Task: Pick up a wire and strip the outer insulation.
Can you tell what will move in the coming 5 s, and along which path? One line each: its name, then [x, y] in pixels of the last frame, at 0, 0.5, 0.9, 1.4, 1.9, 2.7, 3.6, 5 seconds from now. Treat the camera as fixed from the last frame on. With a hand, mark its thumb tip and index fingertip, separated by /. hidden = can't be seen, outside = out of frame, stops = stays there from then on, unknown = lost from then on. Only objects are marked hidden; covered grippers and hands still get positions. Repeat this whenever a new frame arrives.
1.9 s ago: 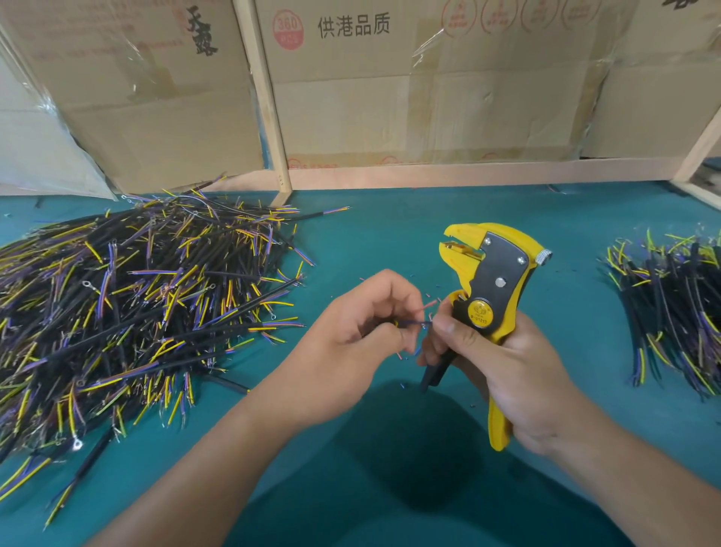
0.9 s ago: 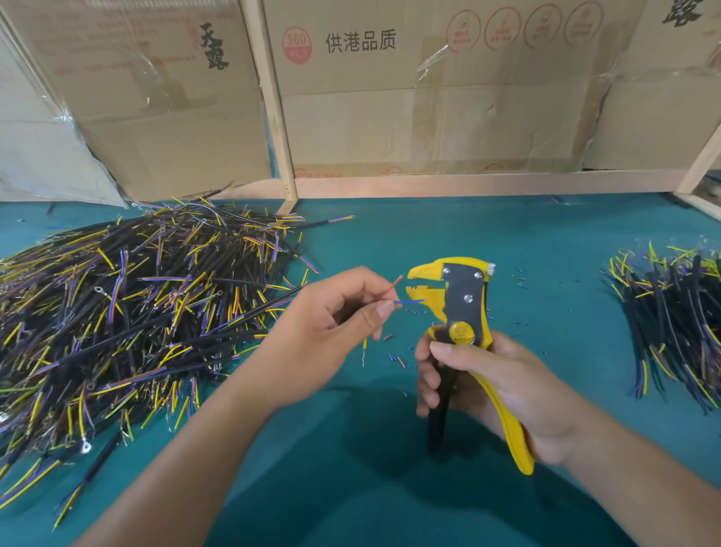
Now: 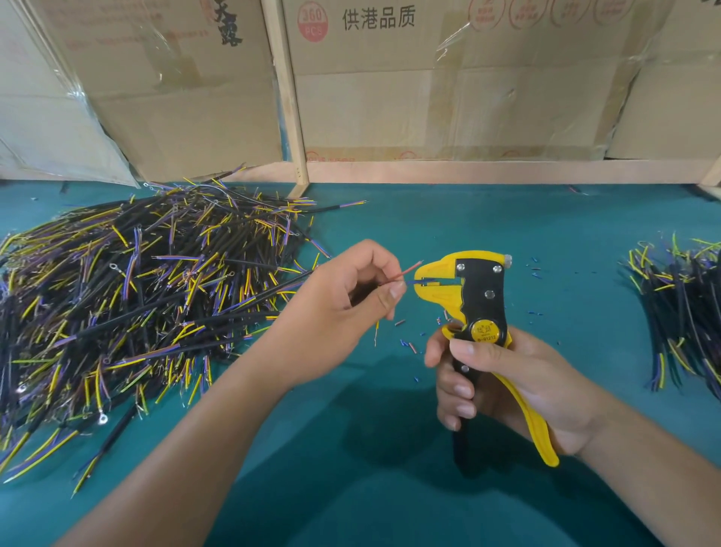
yellow and black wire stripper: [484, 330] [488, 334] [488, 334] [483, 333] [480, 333] [480, 336] [485, 335] [499, 299]
short black cable with colored cores: [366, 289] [367, 291] [366, 291] [363, 290] [361, 290] [361, 293] [361, 294] [329, 283]
left hand: [400, 283]/[397, 288] [402, 282]/[399, 290] [399, 289]/[400, 290] [395, 279]/[397, 287] [392, 282]/[393, 290] [393, 285]/[395, 292] [394, 295]/[394, 297] [359, 285]/[358, 292]
right hand: [442, 350]/[425, 366] [451, 347]/[425, 370] [453, 344]/[424, 371] [483, 308]/[417, 369] [482, 301]/[412, 365] [471, 312]/[413, 372] [464, 329]/[417, 374] [477, 325]/[462, 314]

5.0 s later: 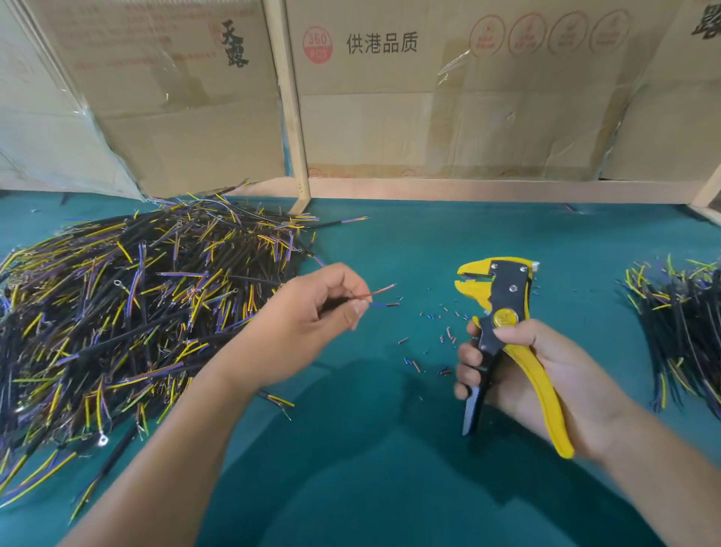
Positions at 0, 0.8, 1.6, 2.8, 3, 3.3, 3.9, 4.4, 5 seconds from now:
yellow and black wire stripper: [505, 320] [506, 313] [480, 348] [474, 360] [474, 360] [475, 360] [485, 357] [489, 351] [537, 316]
short black cable with colored cores: [336, 302] [342, 336] [356, 340] [357, 347] [359, 350] [360, 350] [366, 352] [359, 356] [299, 327]
left hand: [365, 305]/[364, 311] [384, 296]/[385, 303] [390, 303]/[389, 308] [393, 304]/[390, 311] [395, 306]/[393, 312] [395, 304]/[395, 310] [397, 304]/[395, 308] [395, 306]/[397, 309] [326, 275]/[330, 269]
right hand: [484, 347]/[468, 335] [490, 343]/[472, 336] [458, 383]/[437, 388] [458, 371]/[430, 393] [455, 367]/[431, 394] [459, 364]/[435, 398] [462, 360]/[455, 403] [452, 359]/[474, 403] [518, 312]/[509, 358]

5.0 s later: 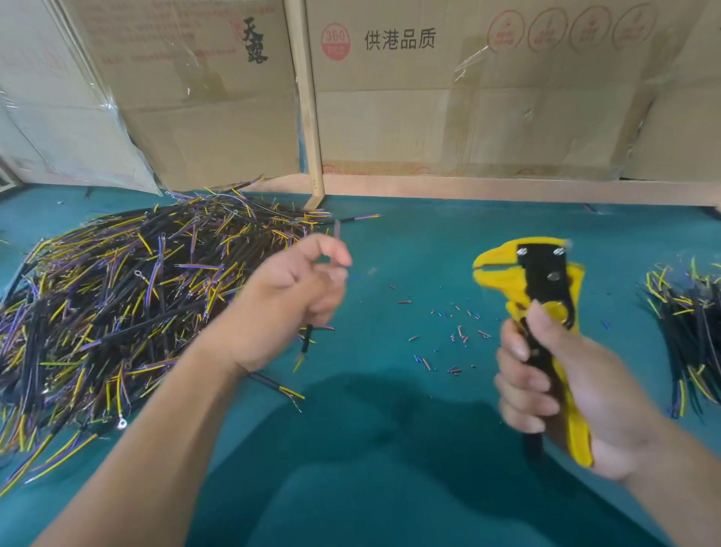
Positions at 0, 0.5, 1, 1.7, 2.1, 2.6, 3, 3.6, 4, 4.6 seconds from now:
yellow and black wire stripper: [550, 317] [500, 342] [487, 349] [493, 354] [499, 362] [500, 354] [494, 357] [496, 358] [503, 357] [500, 347]
short black cable with colored cores: [311, 321] [369, 303] [376, 304] [387, 309] [396, 317] [375, 346] [377, 345] [377, 347] [377, 349] [385, 309]
left hand: [339, 271]/[342, 265] [387, 298]/[398, 302] [394, 299]/[412, 301] [409, 308]/[415, 296] [415, 296]/[426, 318] [410, 300]/[410, 301] [408, 299]/[406, 297] [411, 304]/[411, 301] [412, 303]/[413, 300] [406, 298]/[410, 296]
right hand: [531, 313]/[520, 359] [483, 344]/[452, 370] [470, 356]/[440, 379] [462, 359]/[454, 392] [468, 372]/[470, 407] [478, 361]/[466, 396] [482, 354]/[456, 393] [481, 354]/[463, 400] [478, 360]/[475, 406] [479, 354]/[480, 400]

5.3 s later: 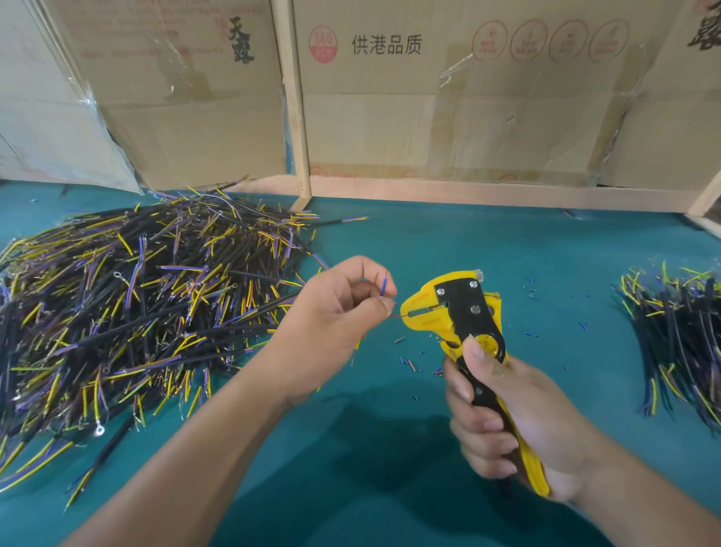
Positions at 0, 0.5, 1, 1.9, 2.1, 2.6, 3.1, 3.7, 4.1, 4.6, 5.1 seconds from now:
yellow and black wire stripper: [482, 348] [476, 353] [473, 358] [487, 351] [529, 317] [486, 336] [494, 336] [516, 328] [519, 325] [537, 315] [519, 312]
short black cable with colored cores: [363, 310] [361, 318] [358, 321] [364, 328] [321, 318] [368, 307] [401, 335] [420, 347] [415, 347] [408, 339] [403, 327]
left hand: [387, 301]/[390, 297] [384, 299]/[387, 296] [380, 294]/[384, 291] [388, 302]/[391, 296] [340, 270]/[344, 264] [384, 294]/[388, 290] [426, 326]/[428, 315] [447, 360]/[452, 332] [440, 353]/[448, 339] [427, 338]/[435, 341] [430, 328]/[446, 317]
right hand: [468, 346]/[468, 399] [472, 343]/[438, 390] [466, 346]/[425, 396] [470, 349]/[467, 397] [511, 302]/[498, 356] [459, 345]/[434, 358] [455, 351]/[443, 357] [470, 340]/[467, 350] [475, 337]/[471, 343] [478, 324]/[485, 333] [480, 312]/[481, 323]

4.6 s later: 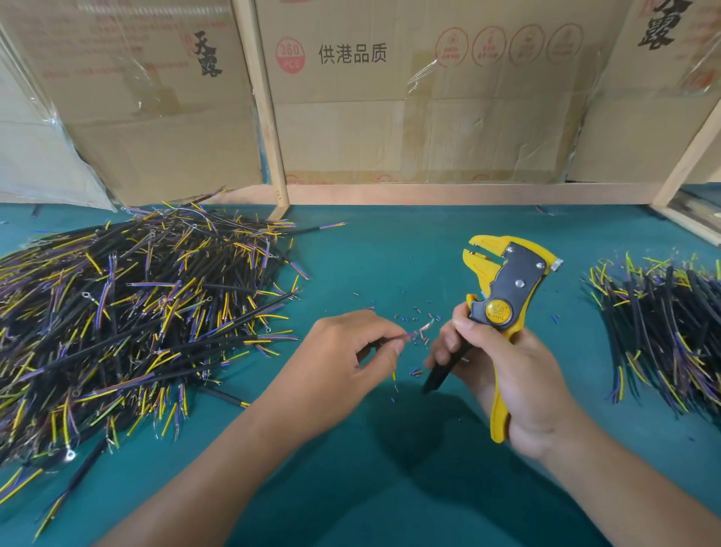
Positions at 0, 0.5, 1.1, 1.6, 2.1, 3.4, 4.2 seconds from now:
yellow and black wire stripper: [498, 312] [486, 309] [485, 343] [485, 296] [466, 313] [464, 313] [461, 311]
short black cable with colored cores: [377, 343] [373, 331] [586, 278] [615, 330] hidden hidden hidden
left hand: [396, 340]/[404, 343] [398, 331]/[414, 319] [587, 215]/[602, 243] [616, 290]/[610, 272] [266, 297]/[269, 295] [382, 305]/[369, 289] [396, 313]/[386, 287]
right hand: [444, 324]/[450, 332] [450, 312]/[451, 323] [452, 321]/[437, 316] [459, 320]/[447, 319] [439, 312]/[432, 327] stops

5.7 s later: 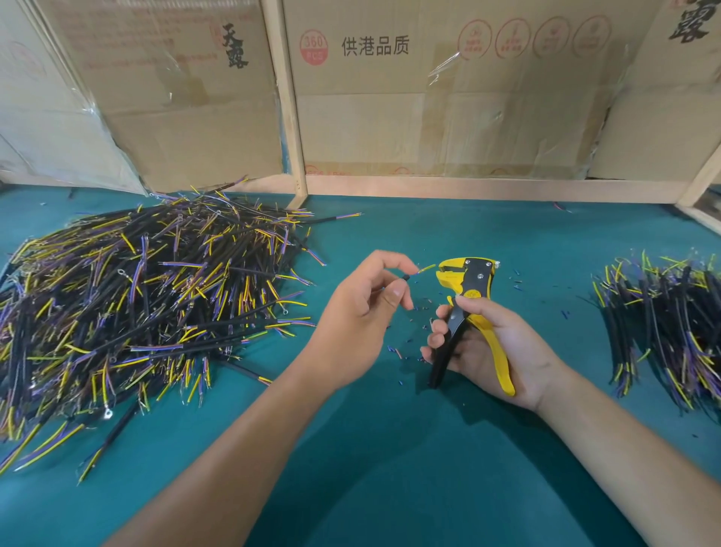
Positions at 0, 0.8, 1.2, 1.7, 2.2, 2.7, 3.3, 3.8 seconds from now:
yellow and black wire stripper: [470, 302] [471, 301] [471, 303] [475, 302] [484, 302] [485, 302] [491, 298] [479, 302]
short black cable with colored cores: [377, 293] [393, 297] [396, 306] [401, 313] [404, 316] [404, 317] [384, 296] [383, 299]
left hand: [398, 281]/[416, 275] [404, 294]/[429, 284] [412, 302]/[421, 275] [421, 311]/[428, 287] [426, 313]/[428, 290] [429, 316]/[429, 295] [405, 287]/[406, 275] [407, 288]/[415, 291]
right hand: [448, 300]/[437, 318] [447, 301]/[435, 317] [447, 292]/[433, 316] [434, 307]/[431, 314] [442, 307]/[442, 314] [444, 308]/[444, 315] [450, 301]/[451, 308] [440, 306]/[441, 317]

